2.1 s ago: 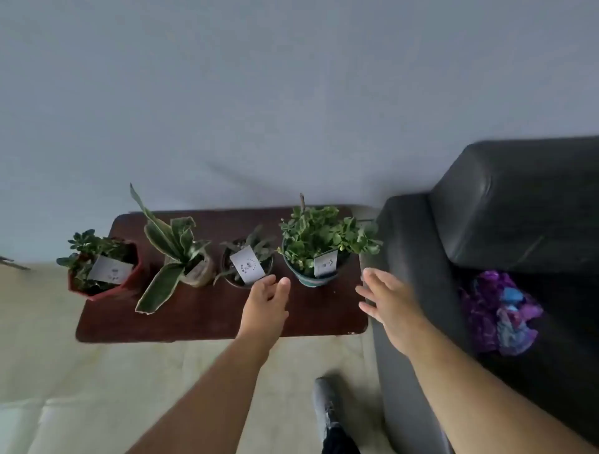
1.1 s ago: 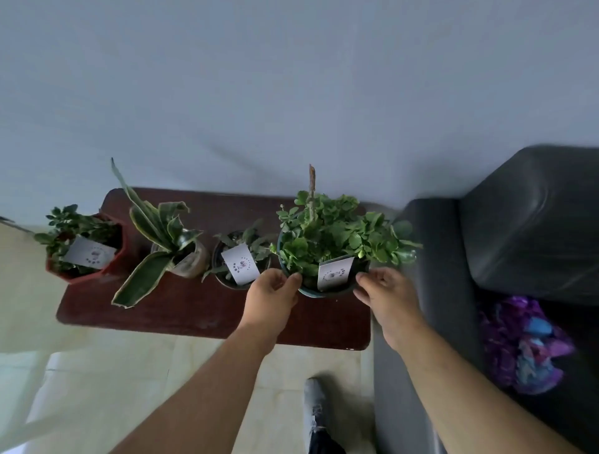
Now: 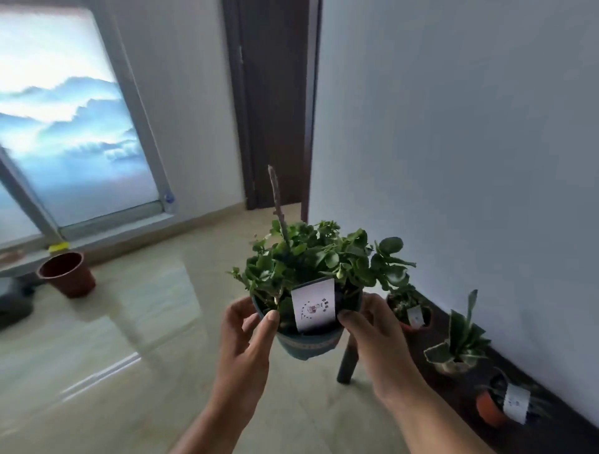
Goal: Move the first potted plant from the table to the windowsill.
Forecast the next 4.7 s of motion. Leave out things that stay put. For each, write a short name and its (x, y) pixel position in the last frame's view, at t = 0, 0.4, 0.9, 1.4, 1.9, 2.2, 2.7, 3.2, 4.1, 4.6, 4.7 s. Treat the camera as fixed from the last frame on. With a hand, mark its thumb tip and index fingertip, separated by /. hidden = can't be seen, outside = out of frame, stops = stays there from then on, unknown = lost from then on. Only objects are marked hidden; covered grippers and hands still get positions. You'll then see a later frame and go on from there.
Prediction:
leafy plant in teal pot: (309, 292) (193, 245) (122, 165) (49, 149) (50, 127) (53, 119) (27, 122) (35, 142) (59, 203) (59, 200) (58, 192)
left hand: (279, 314)/(268, 302) (170, 266)/(162, 252) (110, 185)/(102, 190) (47, 167)/(47, 173) (53, 148)/(46, 150) (57, 143)/(49, 147) (41, 147)/(35, 153) (48, 171)/(44, 175) (76, 226)/(70, 228) (76, 225)/(68, 231) (71, 222)/(62, 230)
right hand: (338, 315)/(339, 309) (237, 267)/(243, 267) (161, 193)/(160, 183) (93, 170)/(90, 165) (85, 151)/(85, 150) (86, 144)/(81, 142) (63, 147)/(62, 147) (65, 165)/(63, 166) (87, 221)/(84, 221) (87, 218)/(92, 220) (88, 212)/(92, 214)

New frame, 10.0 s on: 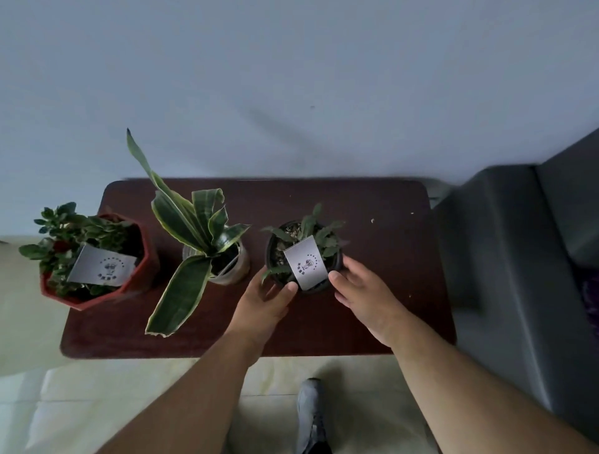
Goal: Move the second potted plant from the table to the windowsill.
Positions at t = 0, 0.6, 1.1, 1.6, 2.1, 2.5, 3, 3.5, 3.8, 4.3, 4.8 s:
small cactus in orange pot: (303, 256) (299, 244) outside hidden hidden hidden hidden hidden hidden hidden hidden

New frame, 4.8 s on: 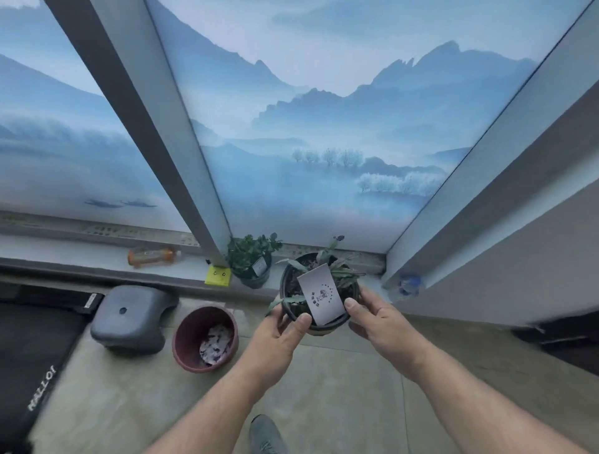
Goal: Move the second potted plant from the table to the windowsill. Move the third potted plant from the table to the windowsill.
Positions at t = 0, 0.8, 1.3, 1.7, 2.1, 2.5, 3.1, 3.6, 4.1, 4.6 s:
small cactus in orange pot: (319, 291) (297, 273) stops
left hand: (308, 317)/(307, 302) (299, 283)/(293, 279) (296, 282)/(286, 281) (299, 281)/(287, 280) (302, 246)/(287, 239) (349, 174)/(330, 150) unknown
right hand: (345, 303)/(337, 282) (310, 270)/(305, 264) (305, 271)/(300, 266) (309, 268)/(310, 264) (326, 240)/(332, 239) (401, 179)/(413, 188) unknown

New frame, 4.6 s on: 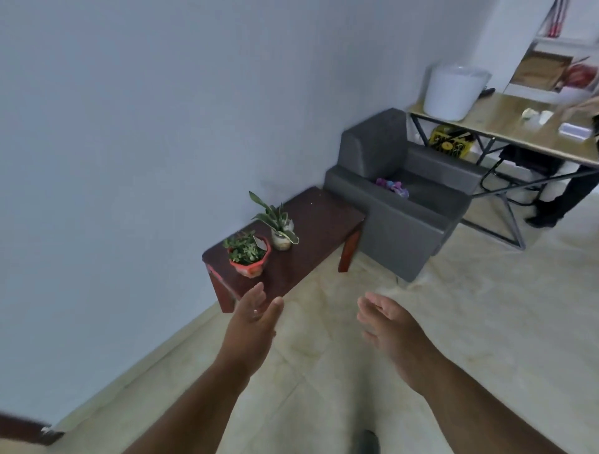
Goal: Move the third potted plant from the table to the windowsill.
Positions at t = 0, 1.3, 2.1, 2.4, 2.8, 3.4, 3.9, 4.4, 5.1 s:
snake plant in white pot: (281, 231) (281, 231) (281, 231) (281, 231) (281, 231) (284, 197) (274, 175) (271, 265) outside
left hand: (280, 298)/(261, 279) (290, 206)/(277, 211) (298, 221)/(293, 239) (291, 219)/(285, 235) (294, 222)/(286, 237) (292, 194)/(287, 200) (288, 166)/(276, 182) (293, 260)/(272, 276) outside
right hand: (359, 298)/(364, 291) (323, 183)/(324, 186) (295, 205)/(292, 210) (288, 215)/(283, 220) (288, 222)/(284, 224) (295, 192)/(290, 196) (285, 166)/(277, 173) (284, 233)/(280, 241) outside

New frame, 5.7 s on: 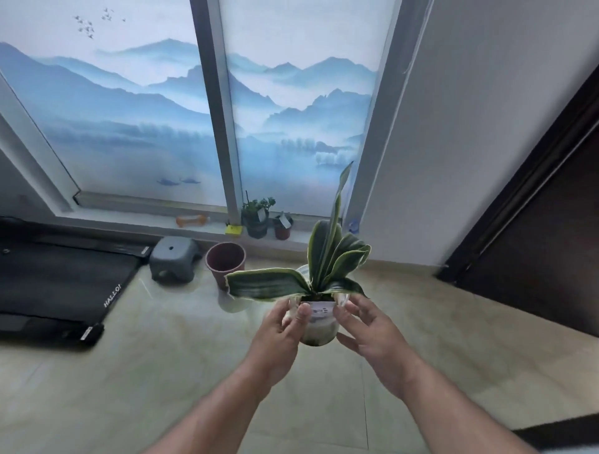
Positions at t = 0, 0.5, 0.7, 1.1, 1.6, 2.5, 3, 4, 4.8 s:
snake plant in white pot: (317, 295) (315, 200) (321, 181) (316, 165) (311, 191) (303, 224) (302, 223) (302, 223) hidden
left hand: (311, 310)/(315, 306) (308, 210)/(308, 210) (314, 191)/(312, 192) (313, 168)/(310, 175) (311, 197)/(308, 203) (309, 223)/(303, 233) (314, 228)/(307, 237) (317, 114)/(313, 108) (451, 280)/(473, 272)
right hand: (335, 309)/(339, 293) (325, 207)/(330, 206) (328, 187)/(330, 187) (320, 171)/(324, 173) (317, 194)/(316, 194) (312, 228)/(308, 227) (315, 225)/(317, 225) (340, 111)/(345, 120) (453, 305)/(453, 307)

